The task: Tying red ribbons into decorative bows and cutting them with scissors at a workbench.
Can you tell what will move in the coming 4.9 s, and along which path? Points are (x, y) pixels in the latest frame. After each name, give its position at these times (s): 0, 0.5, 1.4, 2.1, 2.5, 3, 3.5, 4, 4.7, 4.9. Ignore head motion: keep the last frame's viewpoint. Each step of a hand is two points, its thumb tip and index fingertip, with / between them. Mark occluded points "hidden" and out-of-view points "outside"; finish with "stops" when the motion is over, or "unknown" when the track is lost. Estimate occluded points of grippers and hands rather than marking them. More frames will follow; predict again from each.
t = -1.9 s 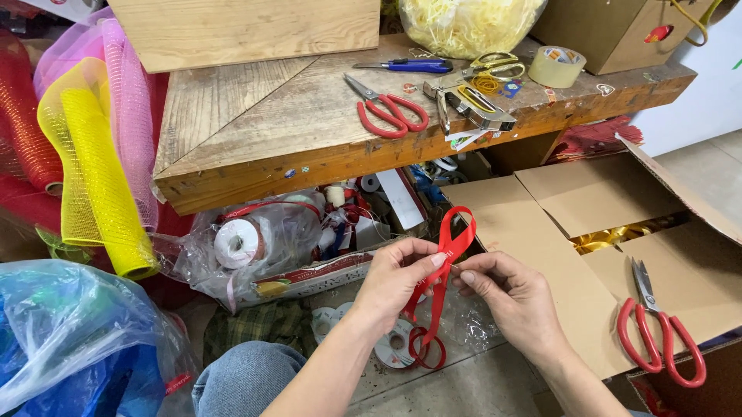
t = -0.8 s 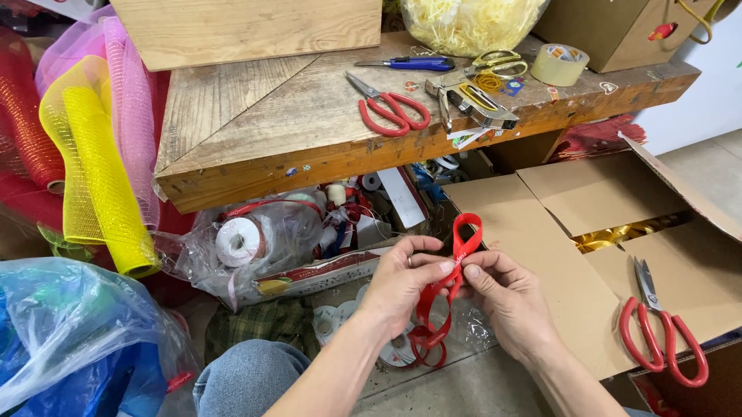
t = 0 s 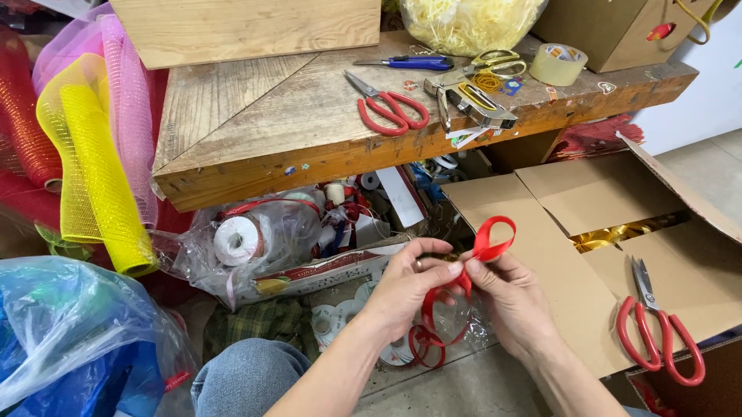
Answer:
red ribbon bow: (470, 264) (637, 225) (431, 373) (471, 279) (473, 277) (472, 276) (468, 273) (460, 276) (483, 283) (484, 285)
left hand: (459, 269)/(452, 252) (431, 300)/(441, 271) (484, 319)/(498, 327) (438, 266)/(405, 261) (442, 279)/(446, 253) (450, 283)/(452, 253) (451, 284)/(453, 248) (452, 295)/(467, 258) (453, 294)/(456, 273) (453, 285)/(458, 284)
right hand: (470, 266)/(465, 257) (635, 216)/(640, 215) (432, 390)/(430, 392) (471, 280)/(460, 275) (474, 276)/(462, 266) (474, 274)/(463, 267) (469, 273)/(458, 261) (456, 280)/(450, 263) (479, 288)/(471, 288) (481, 290)/(472, 292)

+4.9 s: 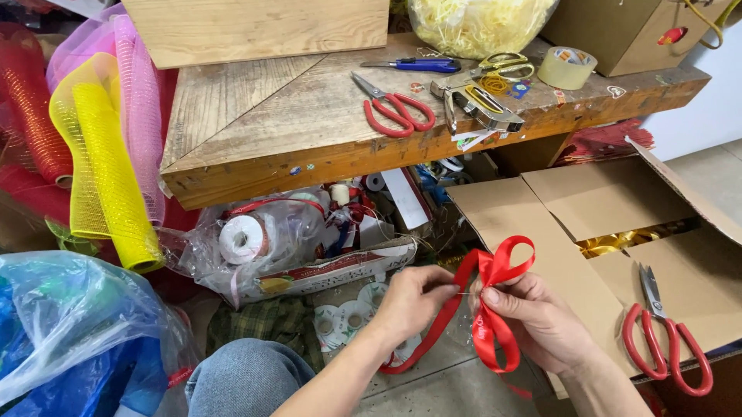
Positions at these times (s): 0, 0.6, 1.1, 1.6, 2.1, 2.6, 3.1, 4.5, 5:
red ribbon bow: (488, 290) (483, 281) (471, 279) (474, 279) (465, 287) (632, 231) hidden (475, 281) (473, 280)
left hand: (457, 288)/(462, 287) (444, 286)/(460, 265) (448, 289)/(462, 264) (456, 288)/(466, 256) (452, 297)/(468, 263) (468, 306)/(466, 282) (424, 280)/(417, 267) (437, 280)/(442, 257) (446, 285)/(451, 257)
right hand: (485, 294)/(476, 296) (482, 281)/(473, 279) (470, 282)/(464, 268) (478, 276)/(465, 273) (458, 285)/(448, 275) (616, 228)/(624, 226) unknown

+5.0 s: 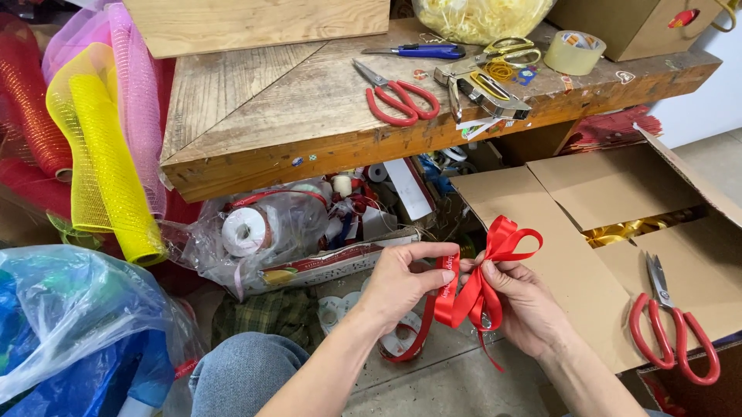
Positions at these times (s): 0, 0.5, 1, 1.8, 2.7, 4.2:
red ribbon bow: (481, 271) (474, 273) (468, 274) (473, 282) (502, 279) (476, 278)
left hand: (455, 276)/(459, 248) (457, 280)/(464, 250) (452, 281)/(466, 252) (467, 292)/(479, 248) (458, 283)/(460, 260) (463, 291)/(477, 253)
right hand: (486, 264)/(475, 260) (476, 267)/(467, 264) (471, 271)/(465, 263) (471, 277)/(462, 270) (499, 279)/(489, 274) (476, 274)/(471, 270)

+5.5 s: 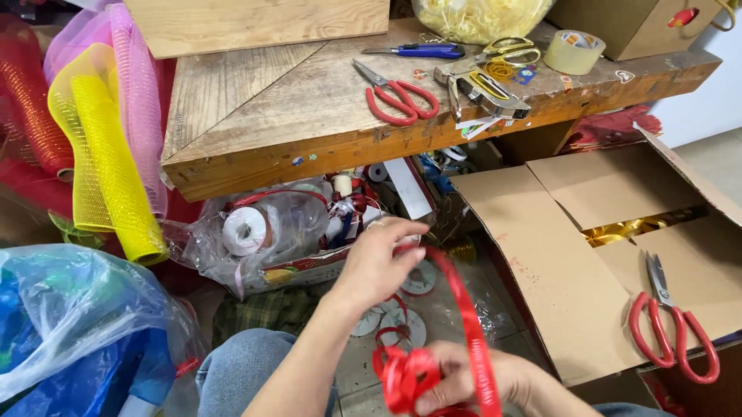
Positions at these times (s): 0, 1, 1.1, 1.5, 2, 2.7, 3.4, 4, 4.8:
red ribbon bow: (412, 378) (478, 278) (481, 274) (483, 270) (480, 272) (477, 272) (465, 273) (499, 274) (500, 275)
left hand: (423, 252)/(428, 230) (422, 244)/(438, 237) (419, 243)/(418, 233) (429, 257)/(423, 249) (445, 272)/(449, 252) (452, 277)/(459, 249) (451, 278)/(464, 250) (450, 285)/(453, 245) (452, 283)/(464, 255)
right hand: (421, 401)/(421, 395) (476, 274)/(473, 275) (483, 272)/(471, 268) (486, 268)/(476, 264) (483, 265)/(472, 260) (480, 266)/(465, 261) (466, 272)/(455, 268) (494, 274)/(486, 271) (498, 271)/(488, 265)

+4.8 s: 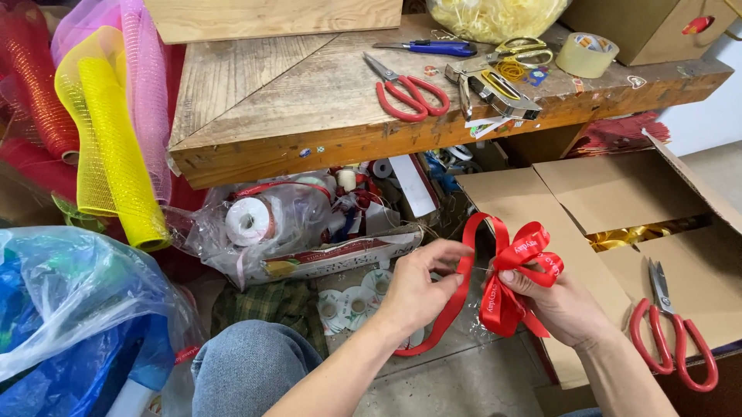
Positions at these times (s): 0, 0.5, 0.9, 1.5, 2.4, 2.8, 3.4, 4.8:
red ribbon bow: (506, 275) (496, 271) (498, 269) (483, 274) (493, 296) (468, 334) (457, 307) (482, 273)
left hand: (458, 281)/(471, 253) (459, 284)/(478, 255) (461, 283)/(474, 246) (466, 287)/(483, 255) (440, 244)/(450, 201) (439, 298)/(429, 317) (454, 251)/(463, 254) (462, 281)/(466, 247)
right hand: (504, 271)/(493, 265) (496, 270)/(488, 262) (494, 265)/(483, 262) (473, 272)/(466, 260) (501, 285)/(473, 292) (456, 360)/(440, 358) (460, 321)/(440, 311) (483, 271)/(474, 263)

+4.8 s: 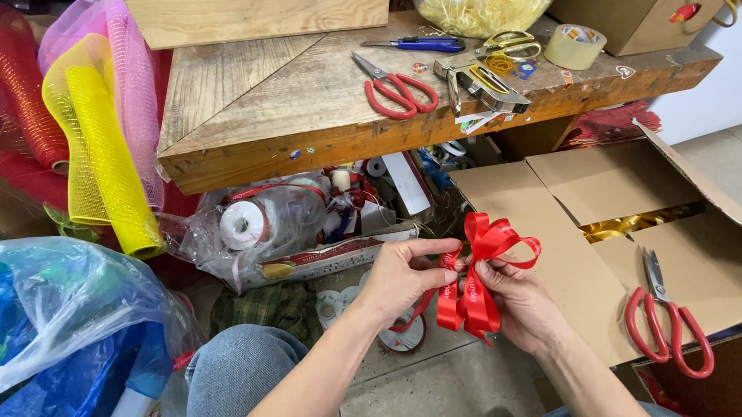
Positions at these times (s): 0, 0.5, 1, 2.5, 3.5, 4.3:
red ribbon bow: (478, 269) (470, 266) (474, 272) (431, 243) (304, 183) (357, 195)
left hand: (457, 278)/(460, 244) (446, 274)/(462, 242) (454, 282)/(466, 241) (434, 241)/(426, 237) (301, 177)/(295, 182) (354, 194)/(346, 191)
right hand: (479, 267)/(469, 259) (469, 267)/(463, 258) (465, 268)/(460, 267) (487, 252)/(479, 241) (438, 260)/(438, 257) (482, 251)/(477, 244)

